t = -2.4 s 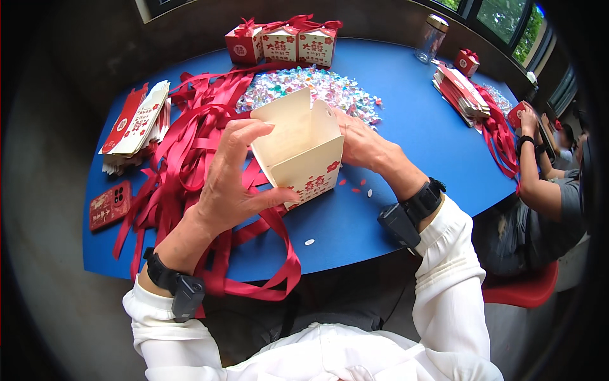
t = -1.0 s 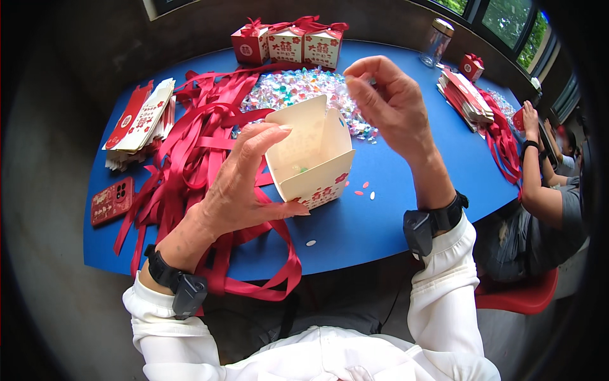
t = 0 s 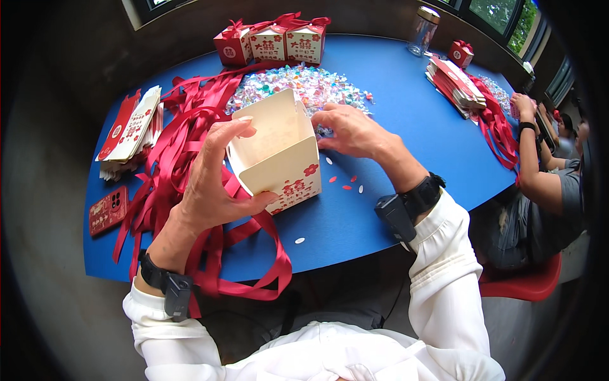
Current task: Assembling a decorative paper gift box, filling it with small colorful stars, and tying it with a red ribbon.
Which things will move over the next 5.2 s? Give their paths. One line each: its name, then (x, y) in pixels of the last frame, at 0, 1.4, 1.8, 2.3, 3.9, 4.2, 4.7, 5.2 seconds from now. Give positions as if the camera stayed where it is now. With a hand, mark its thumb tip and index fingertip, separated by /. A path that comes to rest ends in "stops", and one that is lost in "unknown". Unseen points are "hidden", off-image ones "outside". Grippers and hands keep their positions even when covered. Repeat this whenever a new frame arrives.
red and white paper gift box: (278, 157) (284, 157) (277, 157) (276, 163) (283, 167) (280, 168) (279, 170) (281, 175)
left hand: (266, 192)/(250, 121) (274, 205)/(255, 126) (273, 205)/(246, 122) (273, 204)/(230, 119) (274, 180)/(244, 104) (276, 182)/(245, 110) (281, 193)/(256, 119) (285, 189)/(266, 126)
right hand: (317, 145)/(312, 125) (293, 128)/(291, 116) (299, 155)/(315, 136) (291, 138)/(286, 112) (289, 162)/(277, 140) (286, 160)/(270, 137) (284, 161)/(274, 108) (283, 158)/(272, 112)

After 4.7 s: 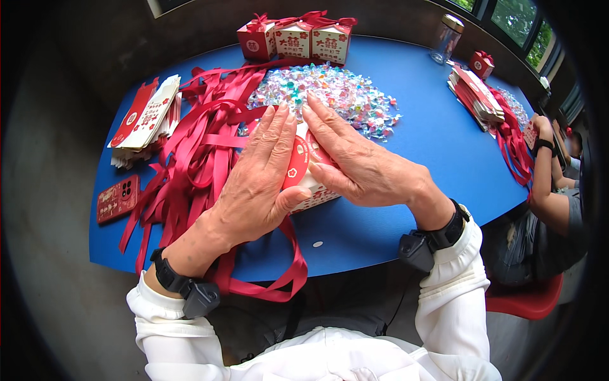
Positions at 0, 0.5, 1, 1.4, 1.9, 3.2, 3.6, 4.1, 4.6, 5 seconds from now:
left hand: (311, 197)/(288, 117) (314, 193)/(296, 124) (308, 186)/(299, 126) (306, 195)/(303, 132) (300, 194)/(304, 140) (293, 195)/(302, 146) (291, 197)/(297, 148) (291, 197)/(299, 148) (275, 169)/(289, 125) (264, 160)/(256, 149)
right hand: (313, 163)/(306, 106) (314, 160)/(304, 110) (316, 157)/(307, 111) (323, 188)/(310, 117) (322, 186)/(311, 123) (333, 175)/(316, 126) (328, 174)/(312, 129) (325, 180)/(311, 129) (323, 195)/(300, 124) (331, 190)/(307, 110)

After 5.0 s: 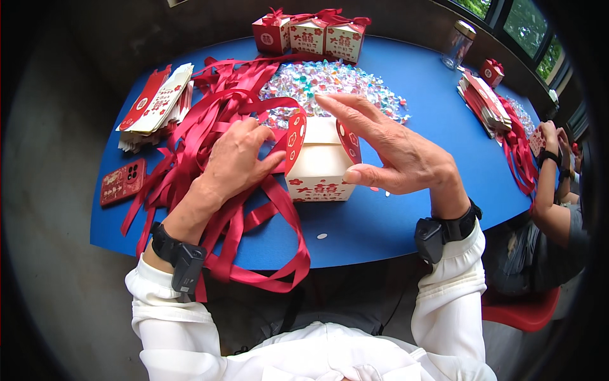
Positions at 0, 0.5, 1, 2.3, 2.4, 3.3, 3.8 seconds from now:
red satin ribbon: hidden (247, 108) (312, 82) (374, 107) (375, 107) (395, 146) (391, 145)
left hand: (274, 149)/(266, 138) (249, 107)/(248, 109) (305, 88)/(313, 73) (352, 103)/(349, 104) (351, 101)/(349, 104) (338, 126)/(341, 114) (341, 123)/(339, 118)
right hand: (340, 179)/(320, 100) (350, 118)/(336, 69) (332, 86)/(315, 50) (360, 111)/(355, 107) (363, 111)/(360, 107) (371, 122)/(356, 111) (365, 124)/(353, 113)

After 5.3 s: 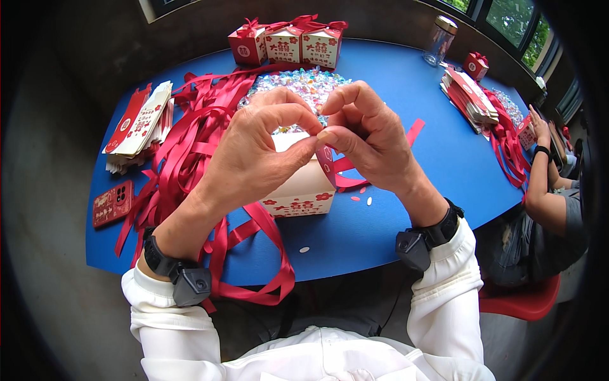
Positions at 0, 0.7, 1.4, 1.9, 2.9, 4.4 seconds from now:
red and white paper gift box: (300, 181) (302, 177) (300, 179) (302, 179) (297, 184) (311, 190)
red satin ribbon: (346, 170) (357, 162) (355, 163) (353, 164) (328, 148) (303, 152)
left hand: (320, 143)/(316, 131) (300, 130)/(301, 121) (311, 148)/(309, 135) (312, 146)/(309, 137) (260, 104)/(265, 106) (294, 203)/(290, 133)
right hand: (320, 129)/(325, 117) (338, 138)/(331, 127) (332, 139)/(323, 133) (327, 149)/(323, 132) (304, 165)/(297, 125) (316, 159)/(303, 147)

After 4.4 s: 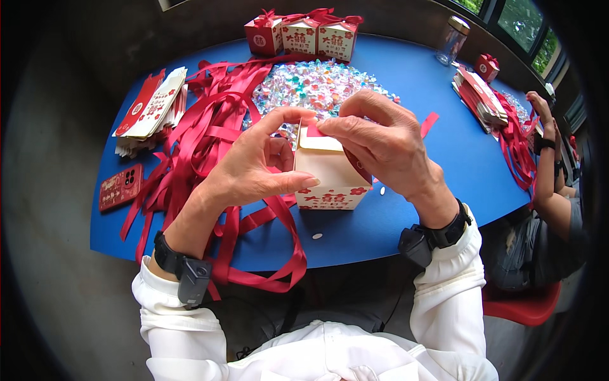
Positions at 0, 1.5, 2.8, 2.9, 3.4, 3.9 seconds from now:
red satin ribbon: (324, 131) (317, 135) (350, 145) (350, 145) (347, 146) (322, 145)
left hand: (313, 182)/(310, 115) (317, 190)/(311, 114) (294, 134)/(293, 133) (295, 133)/(294, 133) (293, 131)/(293, 140) (289, 136)/(292, 143)
right hand: (336, 139)/(325, 126) (328, 150)/(324, 135) (324, 154)/(317, 142) (324, 155)/(316, 142) (320, 156)/(300, 140) (289, 178)/(303, 119)

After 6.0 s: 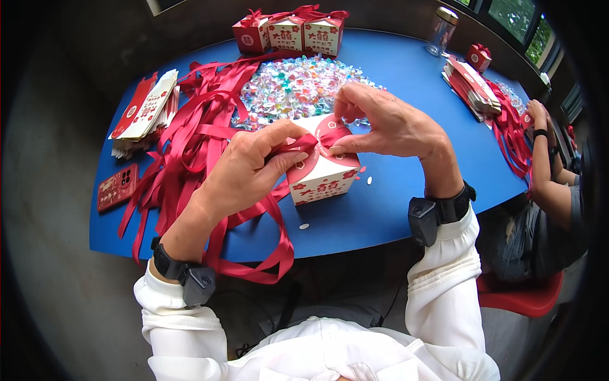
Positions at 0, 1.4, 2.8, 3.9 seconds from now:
red satin ribbon: (317, 142) (311, 142) (327, 110) (336, 122)
left hand: (300, 153)/(307, 141) (245, 116)/(292, 129) (306, 125)/(318, 141) (306, 125)/(326, 116)
right hand: (331, 144)/(337, 109) (325, 151)/(301, 134) (328, 124)/(314, 119) (347, 75)/(317, 95)

